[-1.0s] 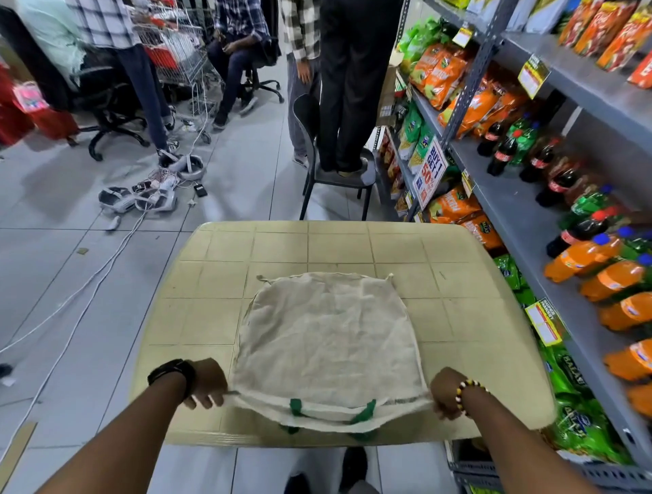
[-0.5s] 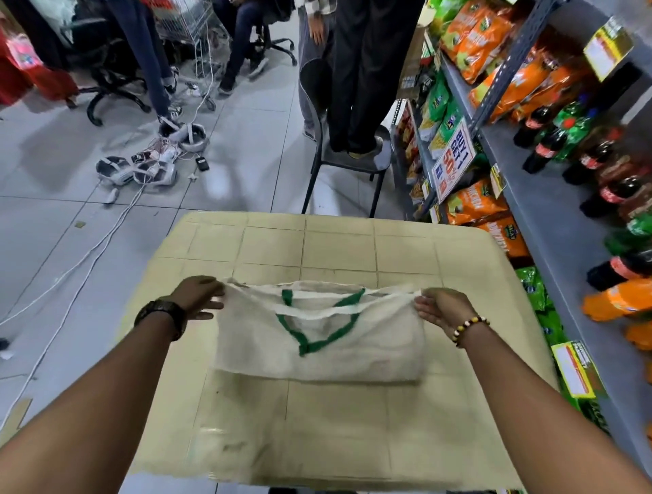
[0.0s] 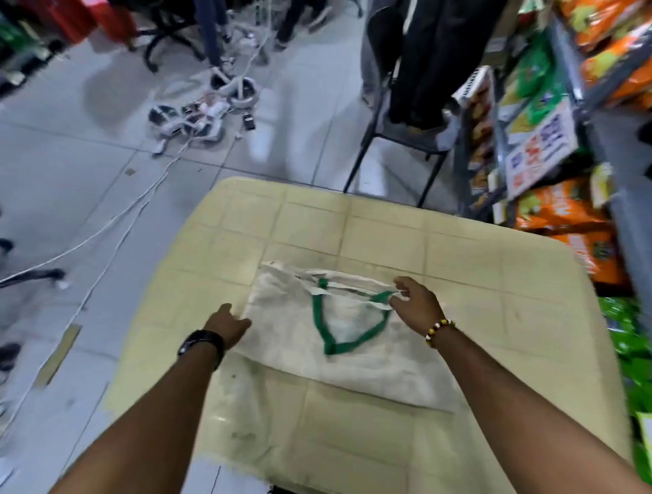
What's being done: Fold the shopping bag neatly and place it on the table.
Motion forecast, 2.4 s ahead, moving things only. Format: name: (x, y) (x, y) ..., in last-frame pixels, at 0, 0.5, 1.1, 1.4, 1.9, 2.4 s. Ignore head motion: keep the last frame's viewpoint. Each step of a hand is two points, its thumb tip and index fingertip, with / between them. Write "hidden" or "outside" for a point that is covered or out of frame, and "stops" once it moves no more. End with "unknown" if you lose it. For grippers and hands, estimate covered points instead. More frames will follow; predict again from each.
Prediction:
cream cloth shopping bag with green handles: (341, 339) (311, 330) (394, 335) (421, 340) (419, 349) (398, 307)
left hand: (250, 322)/(226, 309) (246, 338)/(236, 338) (398, 359)/(385, 370) (487, 410)/(465, 386) (396, 338)/(369, 317) (373, 293)/(375, 298)
right hand: (389, 304)/(392, 287) (264, 283)/(273, 260) (393, 294)/(380, 280) (487, 322)/(468, 310) (457, 354)/(470, 354) (423, 303)/(417, 295)

